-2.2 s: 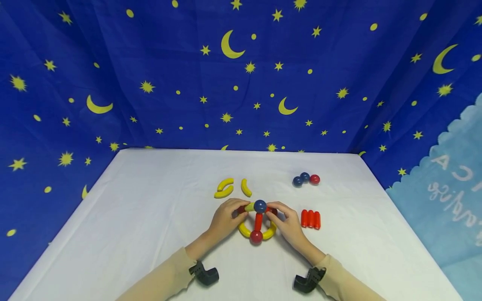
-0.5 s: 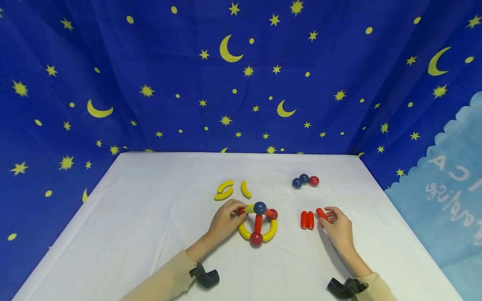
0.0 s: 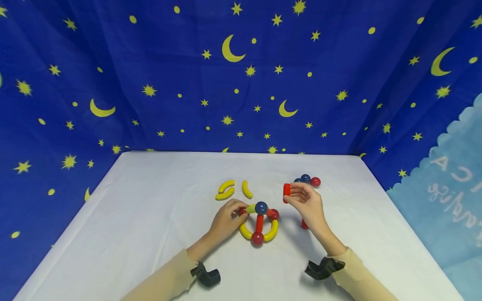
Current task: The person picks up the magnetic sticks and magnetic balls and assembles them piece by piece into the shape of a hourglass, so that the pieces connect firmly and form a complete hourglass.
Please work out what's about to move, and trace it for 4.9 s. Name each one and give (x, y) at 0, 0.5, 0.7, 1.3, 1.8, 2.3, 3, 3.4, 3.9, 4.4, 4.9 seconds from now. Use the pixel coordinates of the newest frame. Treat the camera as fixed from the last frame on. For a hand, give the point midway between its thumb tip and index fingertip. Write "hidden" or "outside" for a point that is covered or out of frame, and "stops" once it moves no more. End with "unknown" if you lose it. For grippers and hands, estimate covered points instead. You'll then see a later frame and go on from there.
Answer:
red magnetic stick: (287, 192) (257, 194) stops
red magnetic stick: (311, 220) (311, 220) (311, 220) (311, 220) (311, 220) (310, 220) (287, 196) (269, 195) stops
right hand: (286, 191) (256, 193) (256, 193) (258, 193) (307, 199) (311, 211) (289, 189) (272, 187) (270, 182) (276, 171) (312, 178)

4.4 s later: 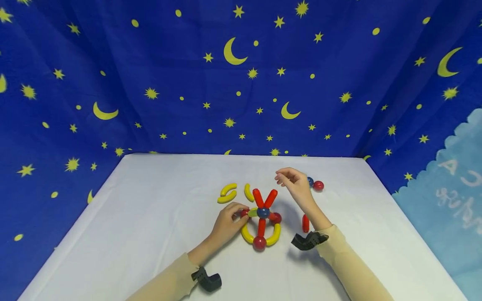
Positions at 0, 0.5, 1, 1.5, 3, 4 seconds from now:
red magnetic ball: (319, 186) (317, 185) (318, 177) (264, 175) (251, 183) (250, 184)
blue magnetic ball: (310, 181) (310, 181) (310, 181) (310, 181) (309, 181) (294, 175)
left hand: (247, 214) (248, 213) (248, 213) (248, 213) (250, 180) (250, 183)
right hand: (278, 173) (315, 181) (314, 175) (266, 173) (307, 171) (292, 173)

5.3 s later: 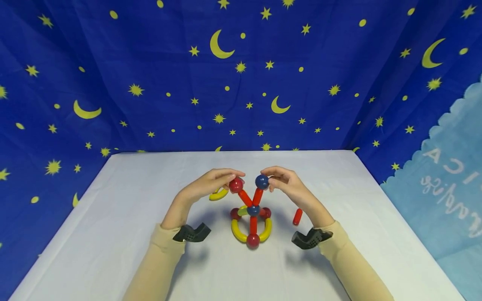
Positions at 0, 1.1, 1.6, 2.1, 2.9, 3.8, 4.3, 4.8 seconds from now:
curved yellow magnetic stick: hidden hidden (248, 183) (248, 164) (247, 168) (247, 173) stops
left hand: (238, 177) (237, 177) (235, 179) (232, 184) (228, 183) (227, 184) (227, 187) (232, 184)
right hand: (263, 176) (240, 188) (252, 180) (252, 163) (250, 168) (249, 172) stops

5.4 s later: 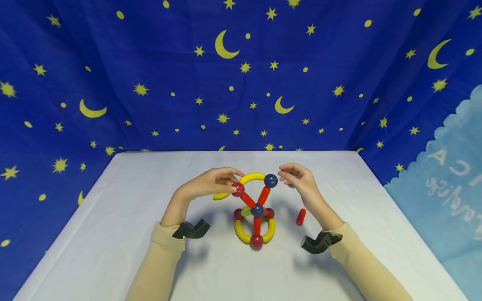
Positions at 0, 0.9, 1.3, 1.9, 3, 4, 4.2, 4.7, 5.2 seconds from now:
red magnetic stick: (301, 217) (299, 218) (286, 202) (265, 205) (267, 206) (268, 208) (268, 207) (265, 206) (264, 204)
red magnetic ball: (237, 189) (237, 189) (237, 189) (237, 188) (238, 195) (239, 200) (240, 200) (237, 197) (235, 195)
blue magnetic ball: (270, 181) (270, 181) (270, 181) (270, 181) (266, 180) (265, 181) (265, 180) (262, 178) (261, 177)
blue magnetic ball: (293, 181) (293, 181) (293, 181) (293, 181) (292, 183) (278, 199) (278, 199) (275, 196) (273, 194)
curved yellow magnetic stick: (252, 176) (252, 176) (252, 176) (252, 176) (248, 179) (247, 182) (247, 182) (244, 180) (242, 178)
left hand: (237, 183) (239, 183) (239, 182) (240, 184) (243, 187) (246, 191) (246, 190) (243, 188) (241, 185)
right hand: (277, 172) (295, 211) (285, 197) (262, 202) (288, 181) (274, 201) (269, 208) (260, 211) (254, 203)

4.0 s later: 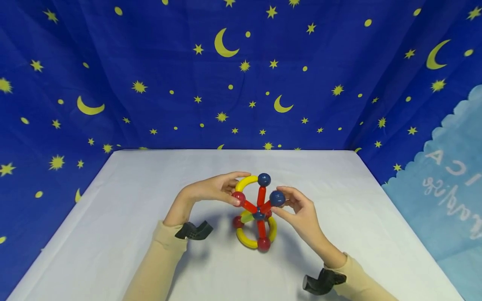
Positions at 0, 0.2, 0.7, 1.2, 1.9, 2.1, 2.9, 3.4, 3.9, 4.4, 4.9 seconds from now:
curved yellow magnetic stick: hidden hidden hidden hidden hidden hidden hidden hidden hidden (248, 175) (278, 172)
right hand: (273, 200) (268, 206) (259, 210) (253, 202) (251, 199) (250, 198) (266, 183) (232, 175) (221, 188) (249, 177) (275, 171)

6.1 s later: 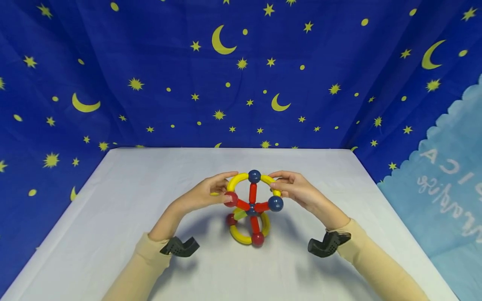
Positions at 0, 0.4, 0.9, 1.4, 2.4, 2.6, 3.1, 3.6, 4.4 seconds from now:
curved yellow magnetic stick: (215, 194) (217, 193) (219, 191) (216, 190) (204, 192) (208, 196) (245, 215) (247, 213) (255, 213)
left hand: (234, 185) (230, 176) (214, 194) (213, 194) (199, 187) (211, 199) (249, 217) (251, 214) (259, 216)

